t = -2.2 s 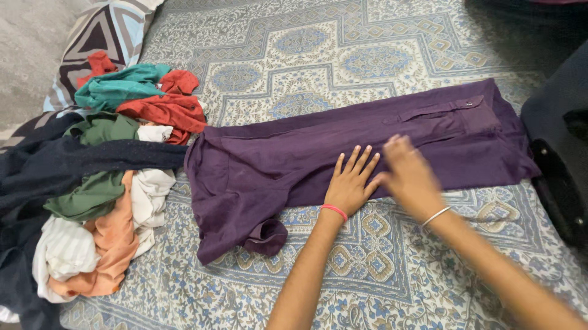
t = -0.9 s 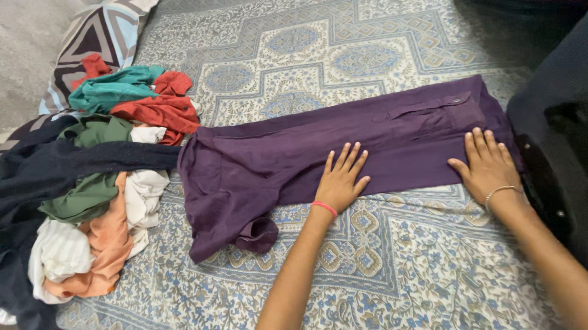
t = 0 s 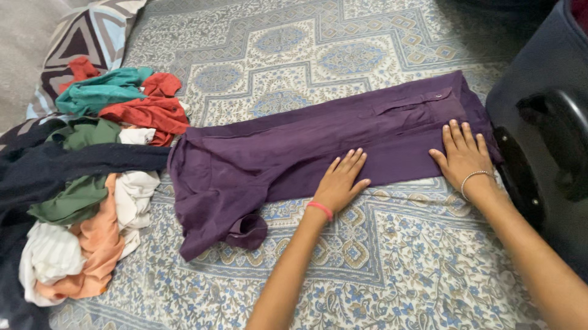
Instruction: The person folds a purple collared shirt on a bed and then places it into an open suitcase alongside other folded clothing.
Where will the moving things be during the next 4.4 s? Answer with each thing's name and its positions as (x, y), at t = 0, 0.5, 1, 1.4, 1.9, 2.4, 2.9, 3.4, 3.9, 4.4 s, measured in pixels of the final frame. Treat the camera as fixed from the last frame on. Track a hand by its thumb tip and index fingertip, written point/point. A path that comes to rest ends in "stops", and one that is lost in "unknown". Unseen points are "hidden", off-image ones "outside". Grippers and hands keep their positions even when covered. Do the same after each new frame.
purple collared shirt: (333, 145) (331, 148) (326, 141) (318, 144) (314, 140) (311, 142) (311, 144) (304, 147) (310, 143) (328, 146)
left hand: (369, 181)/(364, 153) (208, 213)/(202, 201) (201, 228)/(191, 225) (198, 185)/(198, 176) (198, 188)/(203, 157) (204, 174)/(197, 164) (199, 185)/(196, 184) (188, 192)/(186, 190) (259, 170)/(257, 161) (288, 151)/(288, 150)
right hand: (429, 151)/(444, 124) (269, 235)/(261, 206) (254, 239)/(238, 222) (234, 228)/(230, 175) (246, 183)/(246, 189) (244, 157)/(241, 139) (250, 199)/(239, 175) (246, 205)/(235, 178) (356, 137)/(359, 129) (453, 124)/(457, 121)

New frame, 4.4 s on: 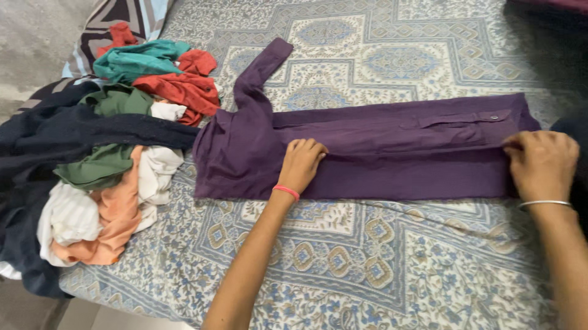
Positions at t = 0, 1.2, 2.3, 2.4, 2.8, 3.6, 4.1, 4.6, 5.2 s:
purple collared shirt: (363, 154) (361, 151) (327, 148) (333, 152) (361, 150) (358, 153) (363, 157) (367, 155) (361, 154)
left hand: (324, 155)/(324, 153) (285, 162)/(273, 138) (291, 168)/(278, 147) (288, 166)/(275, 146) (264, 174)/(264, 155) (253, 175)/(263, 152) (252, 182)/(263, 160) (310, 168)/(308, 147) (293, 160)/(287, 139)
right hand: (509, 155)/(516, 153) (374, 141)/(385, 120) (389, 67)/(390, 53) (411, 85)/(408, 74) (429, 136)/(420, 135) (503, 108)/(481, 96) (518, 132)/(505, 115) unknown

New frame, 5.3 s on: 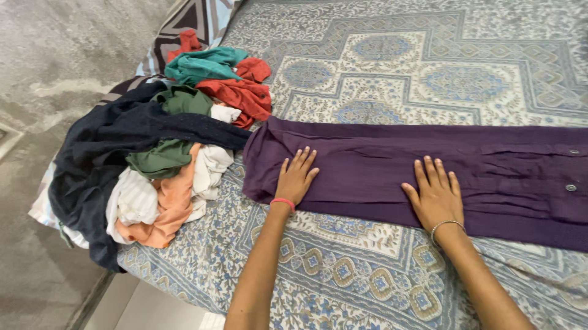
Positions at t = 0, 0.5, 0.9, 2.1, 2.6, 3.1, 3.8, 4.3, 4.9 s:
purple collared shirt: (401, 174) (382, 168) (373, 169) (367, 162) (362, 166) (360, 166) (359, 164) (398, 165) (405, 171)
left hand: (319, 169)/(314, 150) (326, 173)/(326, 152) (326, 175)/(329, 156) (243, 174)/(241, 167) (275, 190)/(266, 179) (266, 188)/(260, 176) (265, 165)/(259, 155) (380, 183)/(377, 175) (372, 179)/(376, 169)
right hand: (405, 185)/(419, 161) (341, 148)/(346, 146) (337, 143)/(350, 146) (320, 172)/(329, 149) (313, 167)/(313, 154) (327, 162)/(331, 150) (335, 149)/(337, 126) (416, 156)/(423, 146) (417, 190)/(415, 181)

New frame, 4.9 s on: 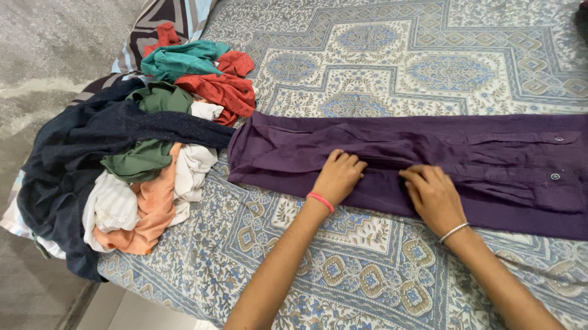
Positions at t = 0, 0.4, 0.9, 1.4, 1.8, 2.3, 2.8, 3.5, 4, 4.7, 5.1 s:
purple collared shirt: (393, 165) (394, 166) (395, 164) (403, 165) (403, 163) (409, 165) (409, 165) (372, 159) (353, 158) (470, 154) (487, 169)
left hand: (361, 174)/(364, 164) (350, 173)/(349, 167) (387, 184)/(389, 173) (402, 192)/(410, 171) (403, 192)/(411, 171) (346, 163)/(354, 151) (325, 190)/(337, 179) (296, 160)/(287, 140) (257, 141)/(261, 133) (485, 94)/(467, 63) (392, 144)/(365, 141)
right hand: (406, 185)/(404, 175) (410, 175)/(413, 170) (419, 175)/(417, 165) (496, 190)/(494, 165) (524, 185)/(523, 171) (546, 193)/(531, 169) (555, 210)/(553, 170) (367, 167)/(380, 142) (276, 135)/(283, 122) (463, 114)/(480, 93) (529, 163)/(549, 140)

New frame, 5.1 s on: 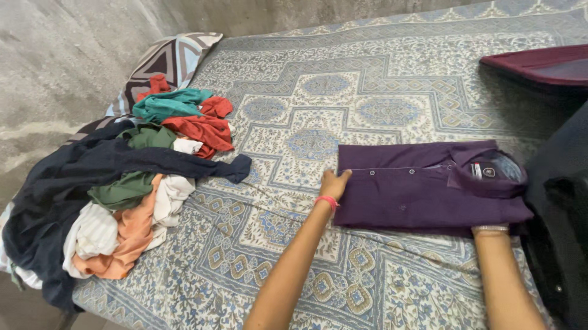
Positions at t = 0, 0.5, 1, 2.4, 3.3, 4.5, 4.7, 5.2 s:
purple collared shirt: (430, 187) (413, 190) (395, 194) (387, 199) (387, 207) (397, 195) (397, 195) (391, 188)
left hand: (350, 170)/(329, 168) (333, 174)/(332, 174) (324, 182)/(310, 165) (384, 155)/(387, 155) (426, 148)/(418, 148) (338, 186)/(323, 169) (337, 193)/(324, 174) (364, 232)/(362, 221)
right hand: (461, 180)/(473, 161) (442, 188)/(449, 170) (421, 181)/(432, 159) (396, 178)/(426, 160) (394, 180)/(421, 161) (400, 186)/(415, 161) (402, 192)/(416, 166) (397, 224)/(388, 233)

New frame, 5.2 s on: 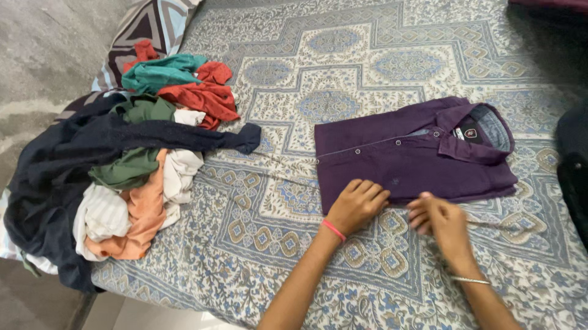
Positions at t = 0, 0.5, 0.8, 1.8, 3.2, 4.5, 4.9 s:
purple collared shirt: (412, 156) (413, 163) (414, 168) (384, 130) (383, 169) stops
left hand: (388, 204)/(386, 193) (380, 138)/(376, 134) (397, 119)/(388, 117) (321, 77)/(321, 82) (331, 151)/(323, 149) (343, 165)/(325, 152) (342, 168)/(331, 163)
right hand: (423, 194)/(412, 203) (421, 194)/(404, 202) (425, 194)/(404, 203) (453, 72)/(444, 81) (430, 146)/(436, 142) (411, 164)/(439, 146) (419, 165)/(427, 157)

